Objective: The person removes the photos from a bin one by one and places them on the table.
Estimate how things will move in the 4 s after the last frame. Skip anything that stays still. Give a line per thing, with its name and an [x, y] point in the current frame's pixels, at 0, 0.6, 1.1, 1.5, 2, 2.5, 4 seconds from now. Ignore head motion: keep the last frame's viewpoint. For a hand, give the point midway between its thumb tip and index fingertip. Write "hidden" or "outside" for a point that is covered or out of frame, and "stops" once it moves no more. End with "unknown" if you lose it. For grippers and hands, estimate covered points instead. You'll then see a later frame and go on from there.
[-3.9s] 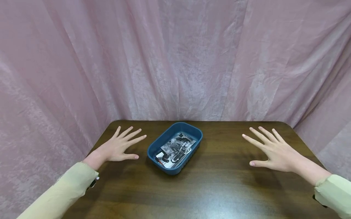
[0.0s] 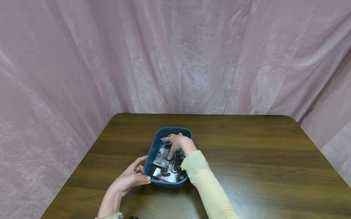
gray black-and-white street scene photo: hidden [165, 156] [165, 156] [165, 156] [165, 156] [166, 155] [198, 124]

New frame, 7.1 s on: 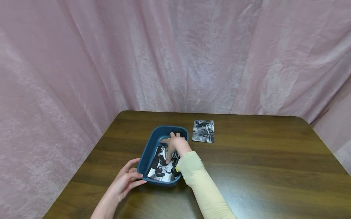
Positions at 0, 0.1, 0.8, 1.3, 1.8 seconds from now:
black-and-white photo of couple with striped clothing: hidden [163, 164] [162, 158] stops

